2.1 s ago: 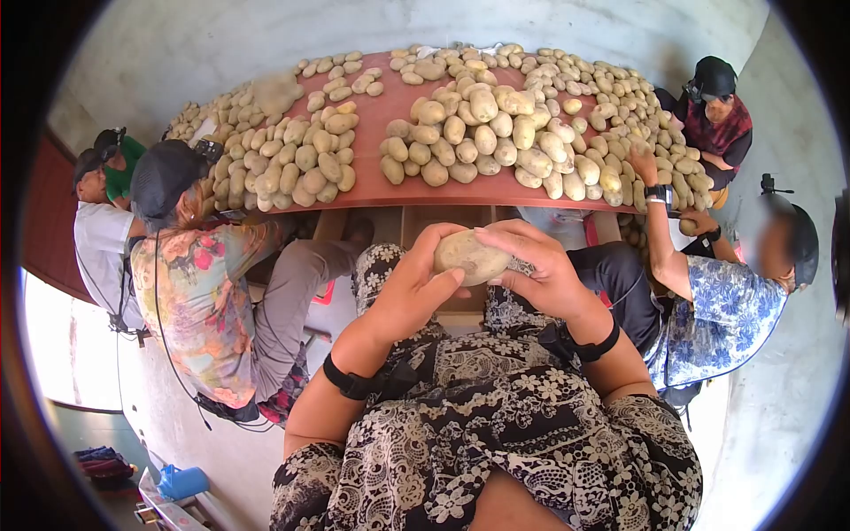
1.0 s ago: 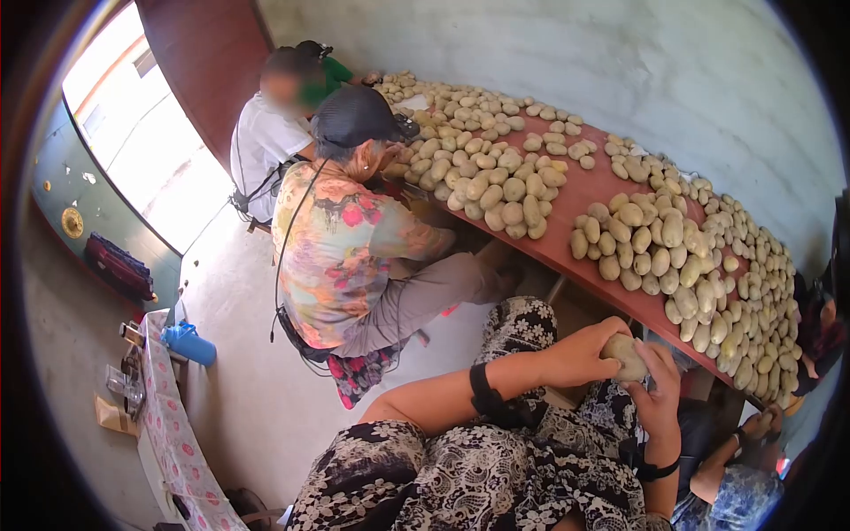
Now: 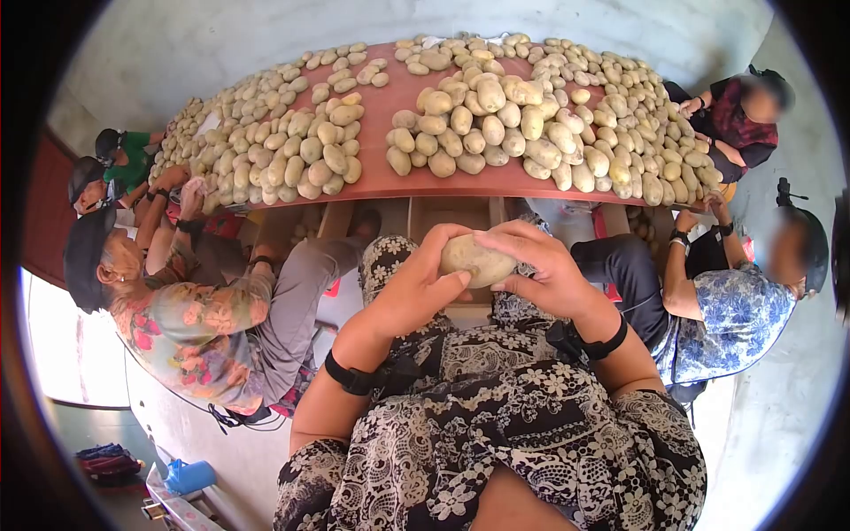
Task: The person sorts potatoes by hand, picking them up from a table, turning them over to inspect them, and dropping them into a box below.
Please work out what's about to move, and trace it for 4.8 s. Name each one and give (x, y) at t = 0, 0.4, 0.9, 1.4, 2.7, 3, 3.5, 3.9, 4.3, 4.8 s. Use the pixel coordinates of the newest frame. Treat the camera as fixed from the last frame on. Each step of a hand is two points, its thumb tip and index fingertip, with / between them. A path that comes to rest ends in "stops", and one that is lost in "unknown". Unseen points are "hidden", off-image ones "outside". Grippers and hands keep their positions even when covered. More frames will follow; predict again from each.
right hand: (501, 284)/(475, 236) (501, 285)/(474, 240) (496, 289)/(471, 246) (500, 289)/(474, 239) (494, 289)/(468, 239) (494, 293)/(466, 244) (494, 299)/(468, 252) stops

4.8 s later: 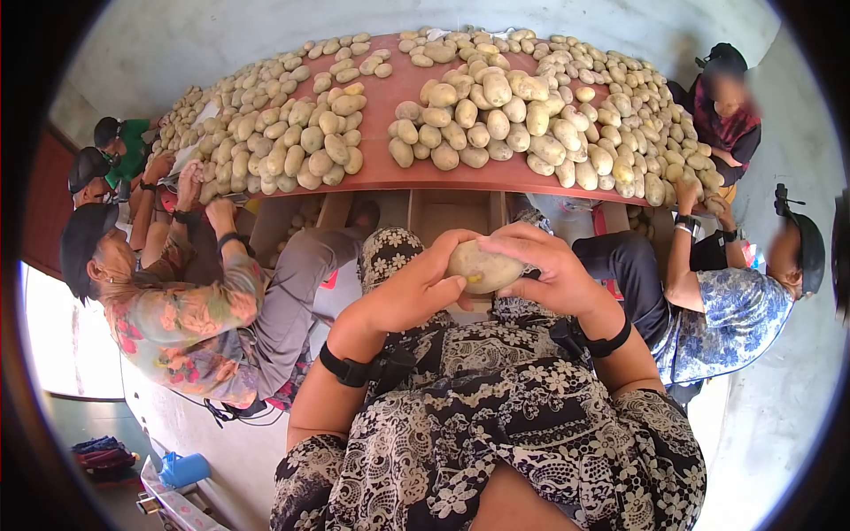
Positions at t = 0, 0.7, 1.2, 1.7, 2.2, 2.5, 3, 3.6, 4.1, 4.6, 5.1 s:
large oval potato with a yellow nick: (485, 265) (485, 258) (486, 259) (494, 248) (502, 240) (503, 238) (501, 243) (455, 246) (444, 253) (478, 249) (457, 246)
left hand: (466, 280)/(481, 242) (470, 270)/(484, 230) (463, 273)/(482, 230) (452, 252)/(475, 213) (399, 225)/(405, 224) (415, 373)/(434, 364) outside (303, 268)/(310, 275) (291, 270)/(294, 282) (303, 278)/(301, 275) (263, 267)/(270, 263)
right hand: (502, 296)/(479, 244) (503, 283)/(480, 232) (501, 283)/(478, 231) (509, 268)/(492, 215) (515, 263)/(505, 207) (509, 267)/(497, 209) (507, 271)/(496, 215) (522, 268)/(519, 211) (514, 273)/(507, 221) (499, 258)/(489, 224) (502, 243)/(498, 240)

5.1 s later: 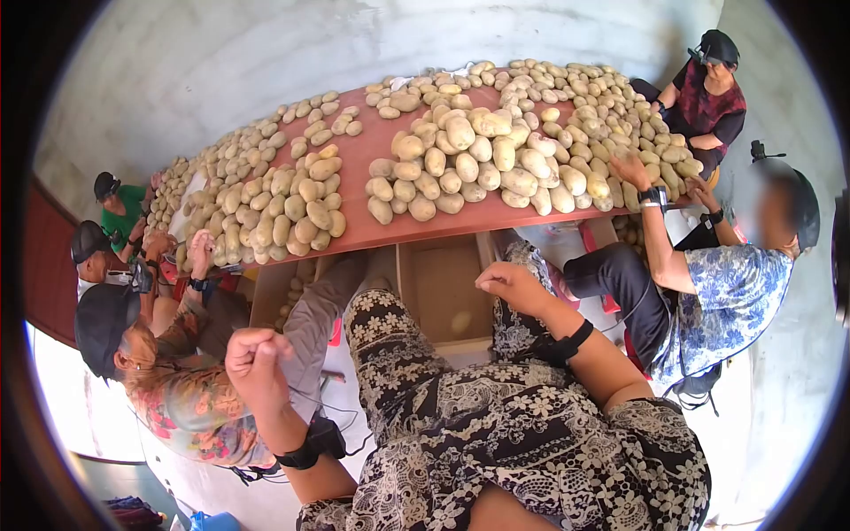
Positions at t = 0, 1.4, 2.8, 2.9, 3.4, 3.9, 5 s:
small oval tan potato: (380, 210) (380, 210) (380, 210) (380, 210) (380, 210) (379, 212) (386, 242)
left hand: (260, 342)/(266, 337) (343, 332)/(335, 320) (348, 327)/(334, 328) (349, 325)/(336, 329) (365, 225)/(354, 220) (387, 221)/(372, 202) (375, 245)/(385, 231)
right hand: (482, 287)/(479, 283) (534, 291)/(530, 289) (490, 201)/(484, 206) (495, 213)/(487, 219) (484, 239)/(500, 245) (514, 223)/(507, 241) (527, 233)/(503, 238)

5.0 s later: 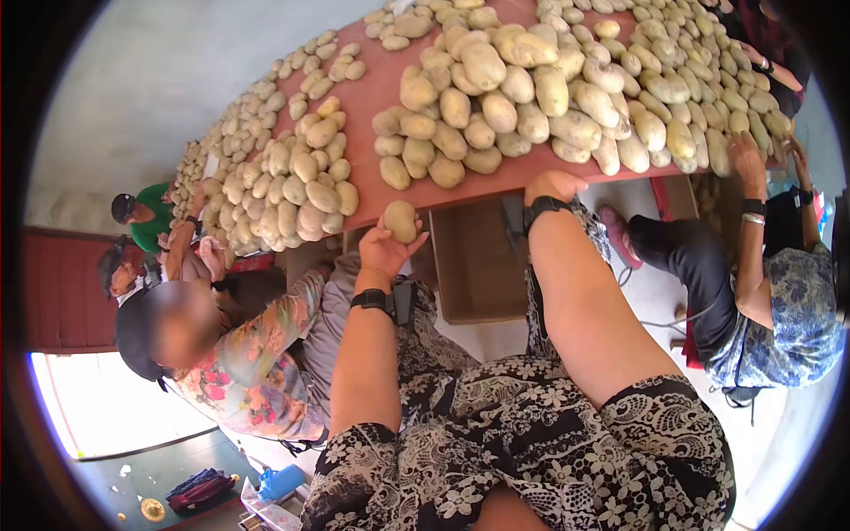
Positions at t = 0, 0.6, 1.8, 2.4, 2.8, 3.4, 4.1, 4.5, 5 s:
small oval tan potato: (400, 220) (464, 266) hidden hidden hidden hidden hidden hidden hidden
oblong yellow-tan potato: (449, 139) (449, 139) (416, 129) (388, 154) (383, 166) (398, 213) hidden hidden hidden
oval potato with dark specks: (394, 173) (394, 173) (394, 173) (394, 173) (394, 173) (394, 173) (378, 173) (358, 167) (352, 166)
left hand: (386, 229)/(399, 204) (443, 243)/(453, 246) (366, 166)/(364, 158) (352, 156)/(390, 148) (343, 154)/(373, 138) (373, 165)/(373, 156) (401, 181)/(382, 163) (383, 181)/(369, 162) (378, 190)/(354, 167)
right hand: (583, 186)/(555, 187) (574, 181)/(564, 193) (411, 145)/(402, 122) (391, 165)/(380, 146) (383, 183)/(366, 147) (387, 206)/(375, 197) (415, 236)/(419, 238) (386, 187)/(380, 189) (385, 157)/(378, 147)

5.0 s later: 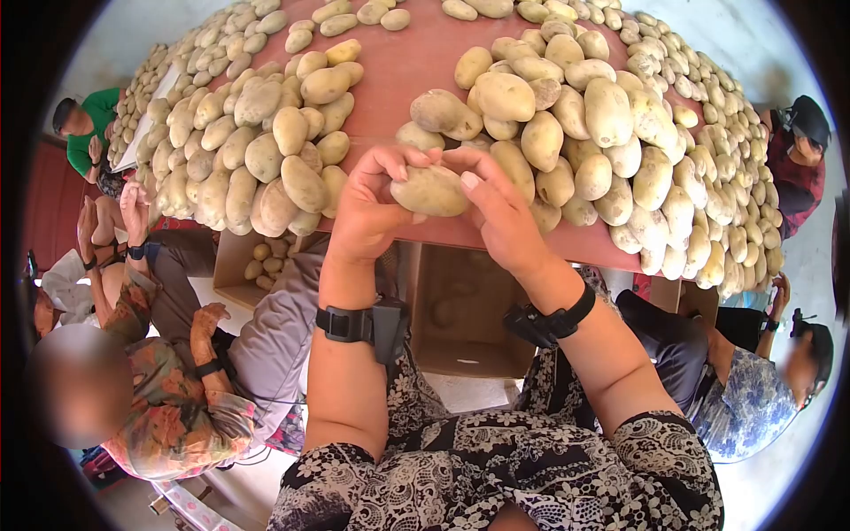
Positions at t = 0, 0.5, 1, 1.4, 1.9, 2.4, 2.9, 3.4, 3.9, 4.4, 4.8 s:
oval potato with dark specks: (429, 191) (461, 173) (456, 273) (477, 303) hidden hidden hidden hidden hidden hidden hidden
smooth yellowish oval potato: (471, 170) (471, 170) (471, 170) (471, 170) (469, 170) (451, 150) (466, 168) (466, 167) (463, 213) (476, 291) (471, 315)
left hand: (422, 223)/(400, 175) (439, 197)/(447, 143) (432, 166)/(431, 145) (466, 185)/(457, 146) (479, 201)/(462, 137) (462, 168)/(445, 123) (471, 209)/(458, 122) (463, 205)/(457, 137) (429, 164)/(429, 148) (462, 201)/(451, 155) (450, 195)/(438, 155)
right hand: (458, 180)/(444, 155) (473, 194)/(473, 143) (466, 282)/(438, 252) (479, 306)/(460, 296) (468, 296)/(455, 291) (469, 261)/(453, 272) (499, 167)/(448, 162) (470, 191)/(467, 144) (504, 169)/(439, 183) (471, 274)/(455, 293) (462, 288)/(457, 298)

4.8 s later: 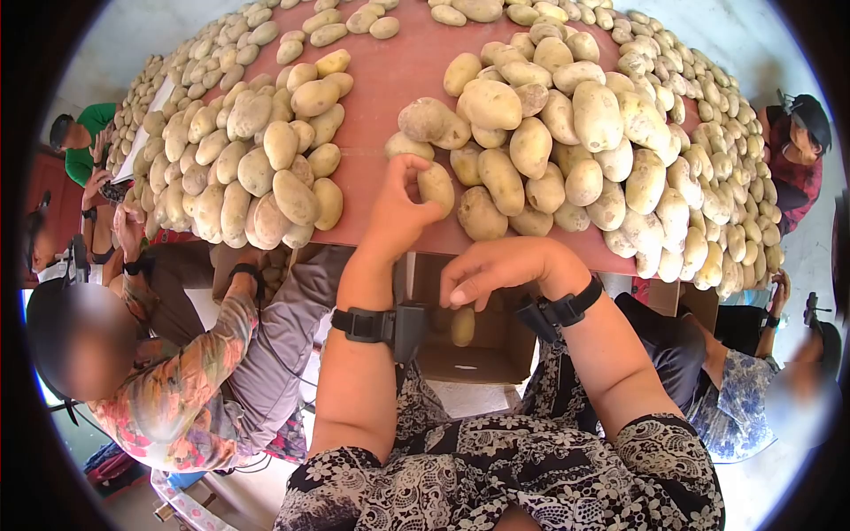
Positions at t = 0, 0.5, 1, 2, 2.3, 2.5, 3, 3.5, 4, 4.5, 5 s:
oval tan potato with a dark end: (436, 190) (424, 185) (422, 206) (440, 181) (434, 200) (436, 242) (429, 313) hidden hidden hidden hidden
brownish dirt-patched potato: (422, 119) (422, 119) (422, 119) (422, 119) (422, 119) (422, 119) (422, 119) (422, 119) (394, 146) (413, 163) (426, 162)
left hand: (440, 206)/(427, 165) (410, 215)/(425, 142) (426, 210)/(434, 167) (429, 207)/(431, 149) (414, 198)/(432, 166) (403, 190)/(427, 171) (386, 168)/(383, 129) (393, 149)/(388, 128) (349, 149)/(385, 124) (351, 149)/(391, 120) (388, 159)/(408, 140)
right hand: (452, 299)/(450, 308) (449, 245)/(421, 244) (452, 227)/(419, 202) (461, 207)/(451, 142) (453, 209)/(443, 153) (452, 220)/(435, 198) (435, 290)/(420, 283) (422, 172)/(425, 119) (425, 185)/(421, 140) (424, 182)/(421, 134) (440, 190)/(433, 150)

